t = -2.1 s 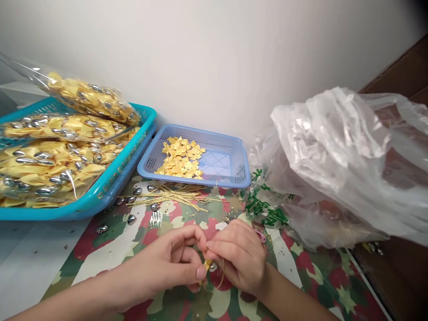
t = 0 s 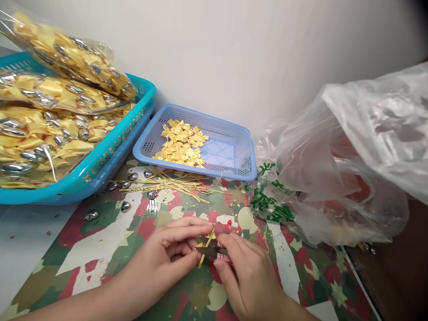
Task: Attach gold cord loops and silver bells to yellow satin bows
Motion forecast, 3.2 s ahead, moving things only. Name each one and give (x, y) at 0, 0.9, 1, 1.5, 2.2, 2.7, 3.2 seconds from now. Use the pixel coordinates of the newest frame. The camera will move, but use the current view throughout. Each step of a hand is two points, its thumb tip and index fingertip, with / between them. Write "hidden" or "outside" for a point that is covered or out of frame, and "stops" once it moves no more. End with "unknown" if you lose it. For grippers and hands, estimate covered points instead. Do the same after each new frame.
pink-handled thread snips: (215, 254) (220, 247) (221, 247) (221, 248) (222, 249) (223, 249) (242, 239)
left hand: (208, 253)/(218, 232) (209, 251)/(211, 228) (208, 250)/(210, 228) (210, 251)/(214, 231) (206, 255)/(215, 235) (208, 252)/(218, 235) (208, 249)/(215, 229)
right hand: (222, 256)/(214, 243) (223, 250)/(218, 250) (225, 249)/(220, 251) (224, 250)/(220, 253) (226, 252)/(222, 257) (225, 249)/(224, 256) (243, 245)/(236, 242)

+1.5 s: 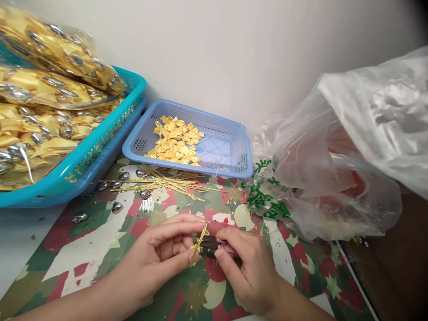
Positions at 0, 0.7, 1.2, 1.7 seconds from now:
pink-handled thread snips: (216, 247) (217, 248) (219, 248) (238, 237)
right hand: (219, 249)/(215, 252) (221, 251)/(217, 256) (220, 248)/(220, 255) (238, 244)/(232, 241)

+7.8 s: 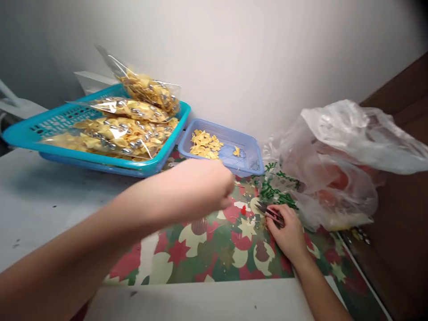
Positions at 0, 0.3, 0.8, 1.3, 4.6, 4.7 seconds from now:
pink-handled thread snips: (271, 213) (271, 213) (279, 211) (339, 218) (270, 224) (270, 224)
right hand: (270, 215)/(268, 211) (270, 214)/(269, 210) (279, 210)/(274, 215) (348, 218)/(329, 221) (406, 237)/(379, 239) (396, 234)/(368, 233)

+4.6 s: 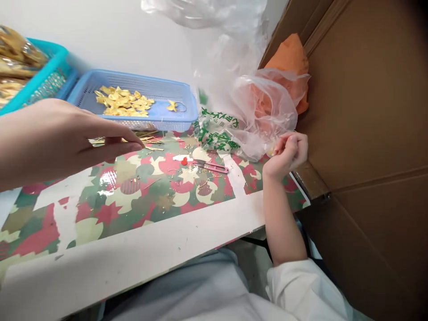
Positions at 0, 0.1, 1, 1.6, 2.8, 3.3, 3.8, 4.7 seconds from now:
right hand: (296, 135)/(280, 146) (289, 135)/(274, 145) (185, 195)/(186, 204) (177, 247)/(192, 240) unknown

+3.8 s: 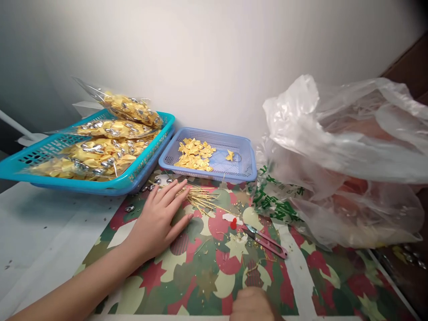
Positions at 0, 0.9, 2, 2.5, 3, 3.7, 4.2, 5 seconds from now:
thin gold cord: hidden hidden (200, 282) (223, 270) (226, 271) (220, 276) (230, 275) (223, 270)
left hand: (191, 213)/(193, 191) (237, 268)/(219, 298) unknown
right hand: outside (244, 268)/(214, 277) (249, 243)/(242, 258) (248, 250)/(241, 239) (234, 279)/(222, 265) (238, 271)/(233, 279) (237, 272)/(230, 276) (233, 281)/(235, 291)

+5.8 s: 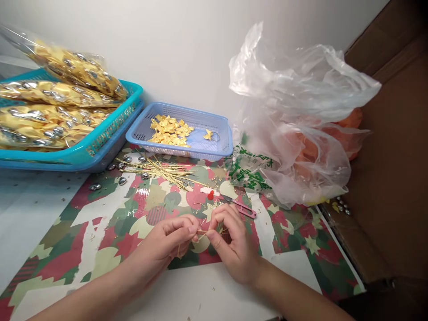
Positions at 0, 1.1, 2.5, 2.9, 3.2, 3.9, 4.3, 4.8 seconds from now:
thin gold cord: (201, 233) (196, 240) (198, 239) (204, 232) (206, 233) (197, 240) (203, 246) (201, 233)
left hand: (200, 224)/(190, 245) (203, 226)/(191, 248) (199, 229)/(189, 250) (198, 230)/(198, 240) (197, 233)/(193, 247) (196, 243)/(191, 260) (198, 246)/(196, 262) (193, 235)/(187, 251)
right hand: (213, 227)/(212, 237) (200, 233)/(205, 242) (202, 242)/(205, 242) (214, 232)/(217, 241) (216, 230)/(222, 239) (202, 250)/(201, 230) (210, 242)/(206, 239) (219, 238)/(213, 235)

